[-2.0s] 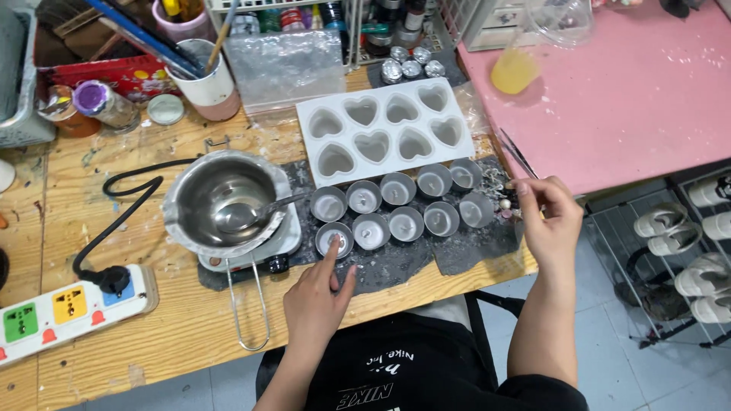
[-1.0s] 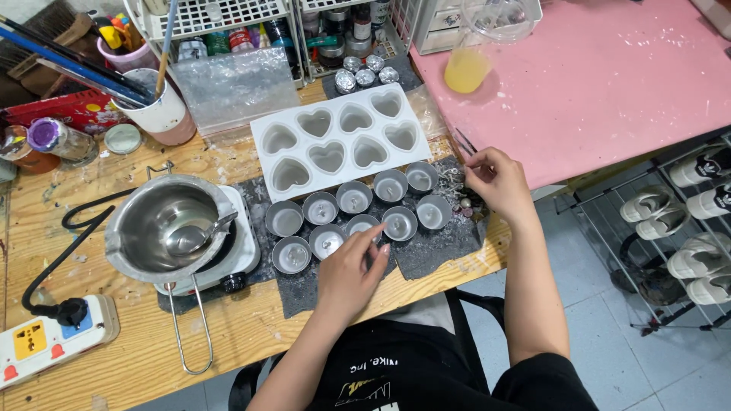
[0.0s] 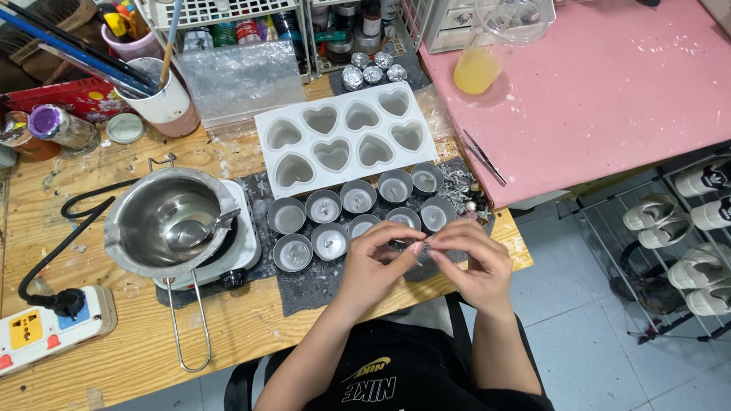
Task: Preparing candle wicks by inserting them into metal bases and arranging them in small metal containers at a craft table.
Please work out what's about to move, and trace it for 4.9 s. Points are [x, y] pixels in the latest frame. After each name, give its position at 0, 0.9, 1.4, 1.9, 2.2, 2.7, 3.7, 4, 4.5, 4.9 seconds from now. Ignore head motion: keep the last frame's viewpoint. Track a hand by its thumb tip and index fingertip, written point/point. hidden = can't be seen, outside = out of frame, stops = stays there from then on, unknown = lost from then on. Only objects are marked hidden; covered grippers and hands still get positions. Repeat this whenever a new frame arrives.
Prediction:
short wick with metal base: [424, 243] [395, 239] [371, 236] [347, 237] [301, 220] hidden hidden hidden [287, 218] [287, 218]
left hand: [418, 249]/[423, 234] [384, 251]/[385, 237] [361, 250]/[361, 235] [338, 256]/[336, 235] [325, 275]/[300, 241] [312, 265]/[271, 238] [314, 264]/[274, 238] [315, 264]/[275, 236] [341, 256]/[308, 224] [430, 256]/[413, 227]
right hand: [430, 253]/[435, 243] [395, 252]/[400, 236] [374, 246]/[372, 233] [352, 241]/[346, 228] [306, 228]/[298, 216] [285, 220]/[281, 214] [285, 221]/[283, 213] [283, 219]/[278, 210] [455, 174]/[457, 157] [470, 210]/[475, 194]

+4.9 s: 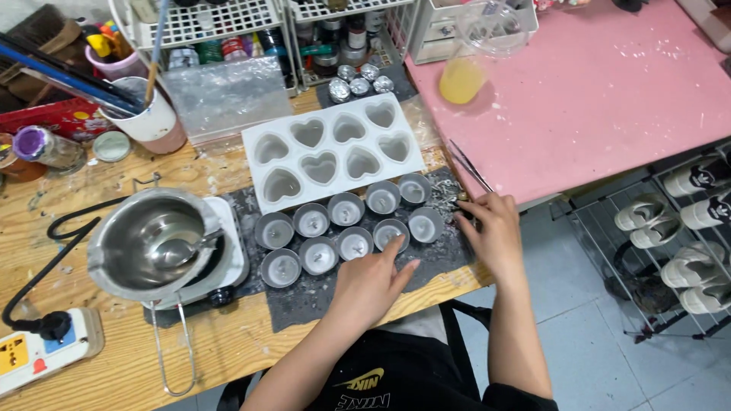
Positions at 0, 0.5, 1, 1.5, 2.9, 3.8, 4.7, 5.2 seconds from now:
short wick with metal base: hidden [459, 208] [454, 214] [451, 211] [459, 192] [457, 206] [458, 198] [451, 189]
left hand: [417, 267]/[400, 238] [451, 224]/[435, 204] [455, 214]/[444, 213] [449, 204]/[444, 218] [446, 198]/[454, 188] [450, 215]/[455, 201] [446, 207]/[454, 194] [443, 203]/[444, 187]
right hand: [458, 219]/[462, 203] [461, 213]/[467, 205] [461, 222]/[462, 215] [458, 214]/[464, 215] [464, 195]/[460, 181] [458, 209]/[464, 203] [464, 200]/[466, 194] [459, 192]/[460, 186]

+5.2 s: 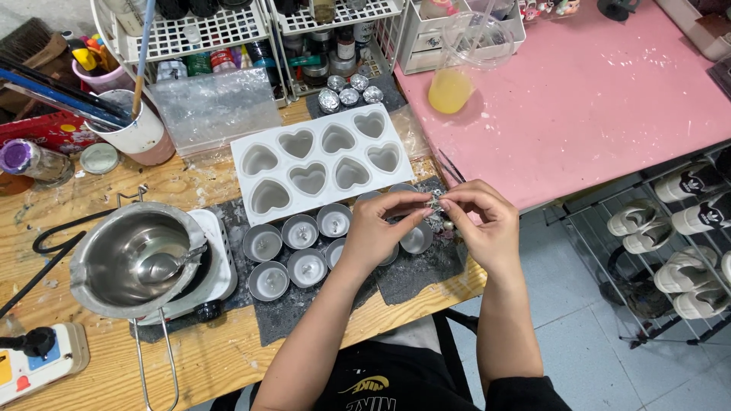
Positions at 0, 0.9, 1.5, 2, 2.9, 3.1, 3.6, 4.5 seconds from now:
short wick with metal base: [435, 201] [400, 186] [380, 152] [375, 154] [375, 154] [374, 154] [375, 154] [387, 156]
left hand: [427, 214]/[428, 199] [395, 205]/[387, 178] [365, 206]/[353, 192] [363, 213]/[350, 198] [361, 212]/[345, 197] [360, 210]/[344, 196] [359, 208]/[342, 194] [374, 213]/[370, 189]
right hand: [443, 204]/[444, 198] [415, 188]/[418, 178] [389, 154]/[390, 147] [384, 158]/[384, 152] [385, 159]/[381, 153] [384, 160]/[381, 154] [384, 159]/[381, 151] [427, 197]/[428, 180]

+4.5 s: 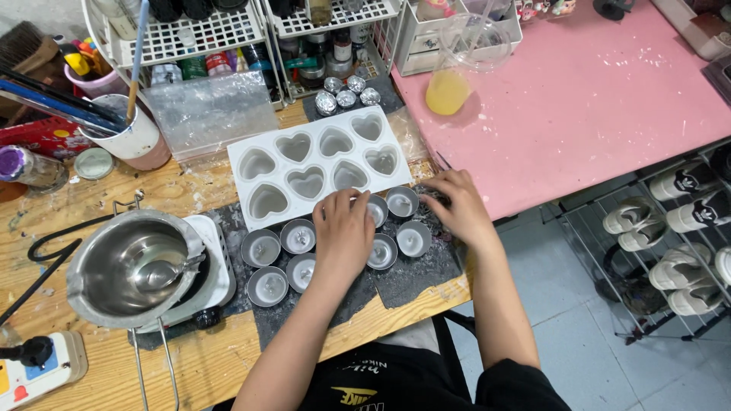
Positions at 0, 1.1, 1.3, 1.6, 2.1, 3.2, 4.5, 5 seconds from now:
short wick with metal base: hidden hidden hidden hidden [437, 180] [446, 185] [444, 186] [436, 195]
left hand: [369, 217]/[365, 193] [369, 163]/[374, 161] [371, 160]/[372, 160] [371, 156]/[371, 155] [402, 164]/[402, 156] [444, 194]/[444, 182] [449, 207]/[441, 191] [438, 217]/[429, 201]
right hand: [422, 200]/[423, 183] [419, 200]/[421, 194] [420, 199]/[423, 195] [421, 197]/[423, 193] [437, 186]/[437, 181] [455, 185]/[453, 184] [444, 189]/[436, 187] [436, 199]/[422, 191]

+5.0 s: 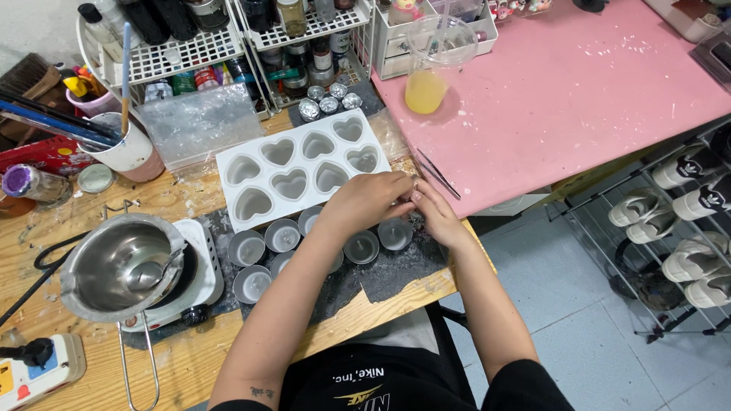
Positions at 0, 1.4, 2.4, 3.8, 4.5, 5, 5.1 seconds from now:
short wick with metal base: [412, 190] [402, 203] [346, 189] [322, 163] [322, 172] stops
left hand: [413, 209]/[403, 194] [379, 185]/[375, 198] [340, 199]/[339, 186] [308, 194]/[304, 182] [310, 202]/[308, 198] stops
right hand: [415, 194]/[401, 187] [408, 208]/[409, 219] [353, 188]/[353, 183] [330, 164]/[328, 156] [325, 175]/[328, 169] stops

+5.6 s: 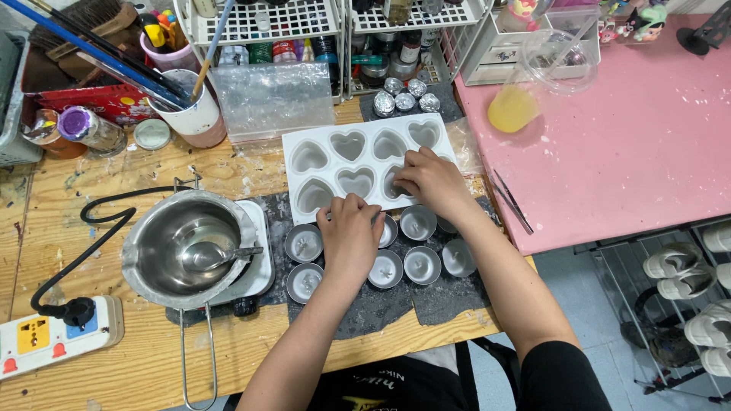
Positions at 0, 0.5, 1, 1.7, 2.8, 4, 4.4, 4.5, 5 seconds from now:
short wick with metal base: hidden hidden hidden hidden [486, 237] [467, 259] [454, 266] [440, 269] [409, 252]
left hand: [383, 219]/[378, 211] [382, 219]/[378, 212] [382, 219]/[378, 211] [383, 217]/[382, 196] [452, 246]/[456, 226] [467, 263]/[463, 256] [451, 281]/[458, 263] [441, 279]/[444, 267] [402, 262]/[403, 249]
right hand: [398, 188]/[402, 182] [397, 187]/[401, 182] [399, 189]/[399, 183] [520, 214]/[523, 202] [486, 245]/[489, 238] [471, 264]/[478, 256] [460, 265]/[456, 255] [447, 265]/[441, 254] [415, 262]/[416, 253]

